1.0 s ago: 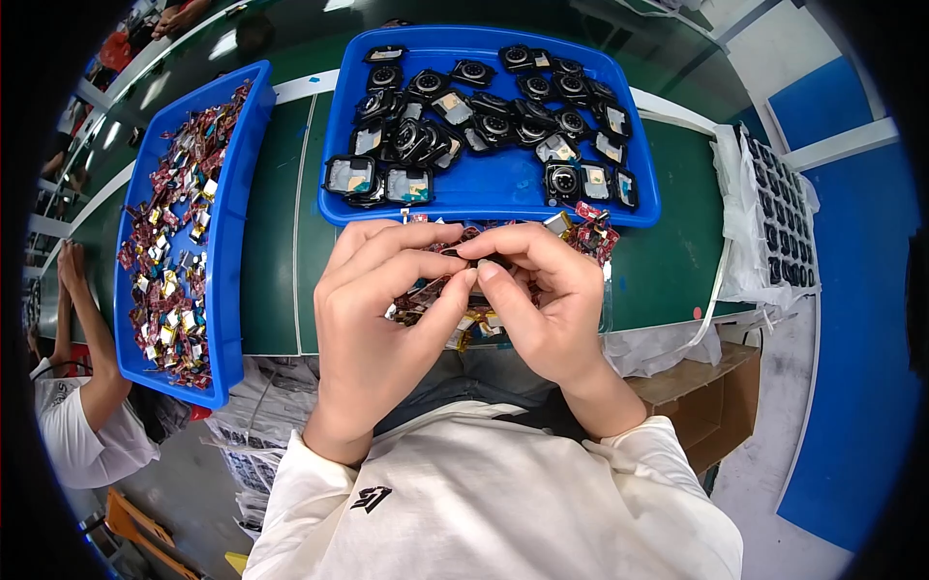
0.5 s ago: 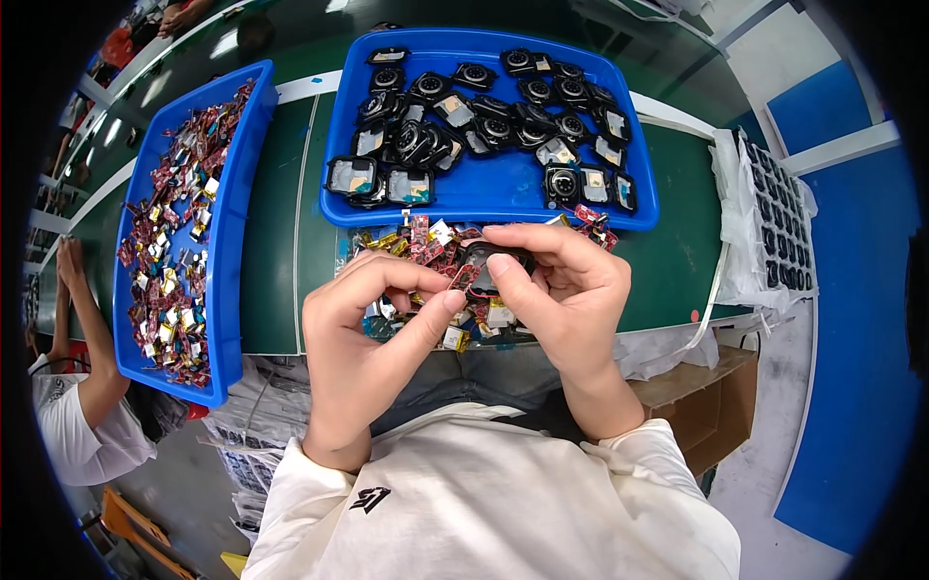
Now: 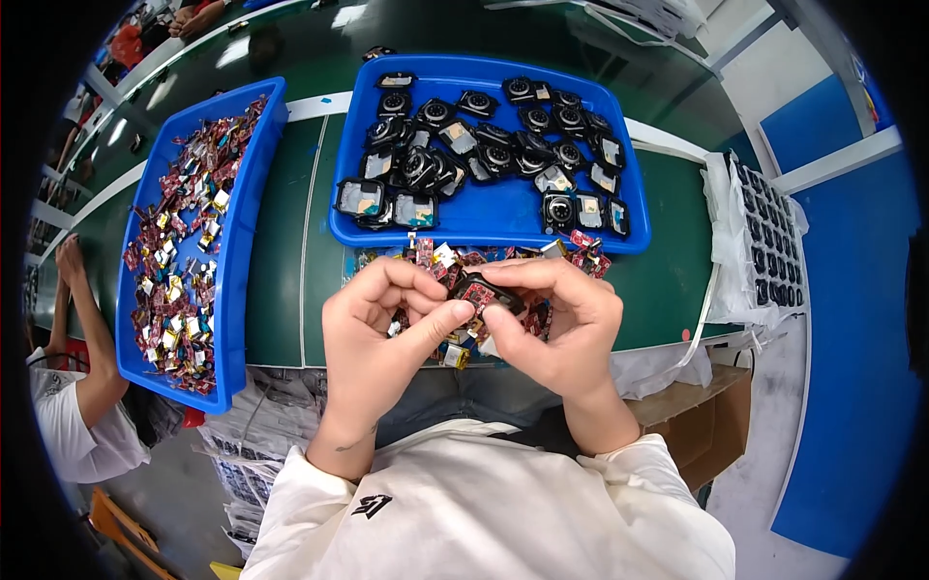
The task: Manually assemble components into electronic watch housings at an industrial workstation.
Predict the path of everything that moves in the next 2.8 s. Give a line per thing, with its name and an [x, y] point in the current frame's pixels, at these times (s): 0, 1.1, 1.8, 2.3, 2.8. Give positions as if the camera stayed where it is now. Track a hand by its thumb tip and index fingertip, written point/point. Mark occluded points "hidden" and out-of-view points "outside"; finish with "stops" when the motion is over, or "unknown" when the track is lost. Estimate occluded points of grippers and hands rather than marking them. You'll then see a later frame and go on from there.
black watch housing with red circuit board: [486, 296] [530, 58] stops
left hand: [465, 302]/[444, 287] [398, 285]/[391, 259] [427, 283]/[433, 258] [440, 286]/[432, 275] [420, 278]/[409, 267]
right hand: [487, 303]/[489, 271] [574, 56]/[575, 53] [463, 283]/[468, 252] [471, 281]/[473, 272] [488, 274]/[484, 244]

